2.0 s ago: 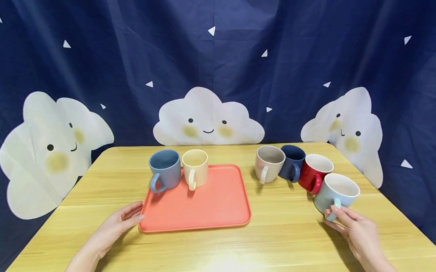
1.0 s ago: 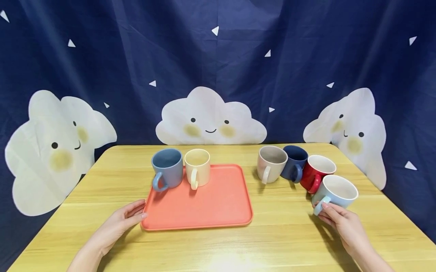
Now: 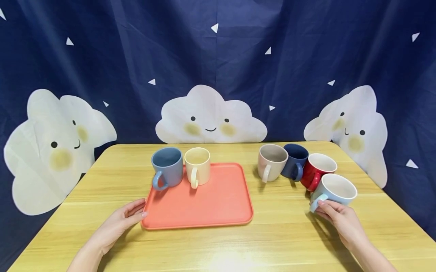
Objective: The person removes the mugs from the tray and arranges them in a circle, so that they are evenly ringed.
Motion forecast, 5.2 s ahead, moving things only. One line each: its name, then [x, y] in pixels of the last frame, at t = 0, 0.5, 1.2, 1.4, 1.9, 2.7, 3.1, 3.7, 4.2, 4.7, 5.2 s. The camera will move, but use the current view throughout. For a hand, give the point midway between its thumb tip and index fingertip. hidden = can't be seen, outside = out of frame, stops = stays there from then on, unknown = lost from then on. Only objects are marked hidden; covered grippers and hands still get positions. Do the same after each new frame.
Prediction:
pale yellow mug: [198, 166] [198, 166] [198, 166] [198, 166] [198, 166] [197, 165] [198, 167] [201, 172] [210, 181] [240, 187] [272, 192]
right hand: [316, 203] [323, 207] [279, 180] [260, 173] [215, 170] [190, 178] [193, 180] [200, 185] [215, 197] [246, 206] [280, 213]

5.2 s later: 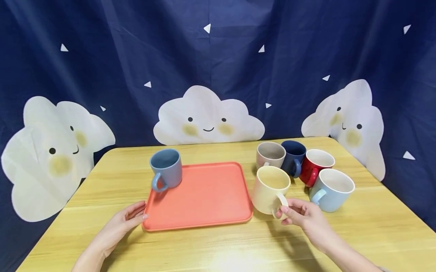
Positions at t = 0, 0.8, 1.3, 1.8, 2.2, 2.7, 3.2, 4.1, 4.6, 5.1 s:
pale yellow mug: [270, 190] [294, 190] [299, 190] [301, 191] stops
right hand: [278, 210] [295, 208] [300, 207] [301, 210] [305, 210] [309, 211] [316, 198] [204, 167] [160, 180] [155, 184]

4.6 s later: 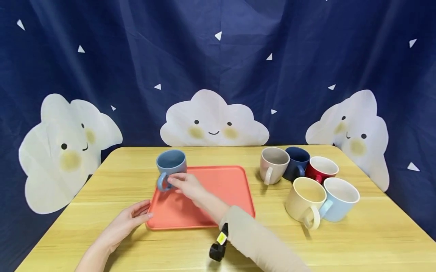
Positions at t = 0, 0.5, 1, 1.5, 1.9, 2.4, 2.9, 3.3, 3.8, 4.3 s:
slate blue mug: [172, 168] [172, 168] [175, 170] [189, 171] [214, 176] [252, 194] [274, 197] [276, 196] [274, 193] [275, 189]
right hand: [166, 179] [162, 183] [173, 181] [194, 180] [224, 190] [266, 210] [285, 217] [284, 215] [281, 214] [277, 206]

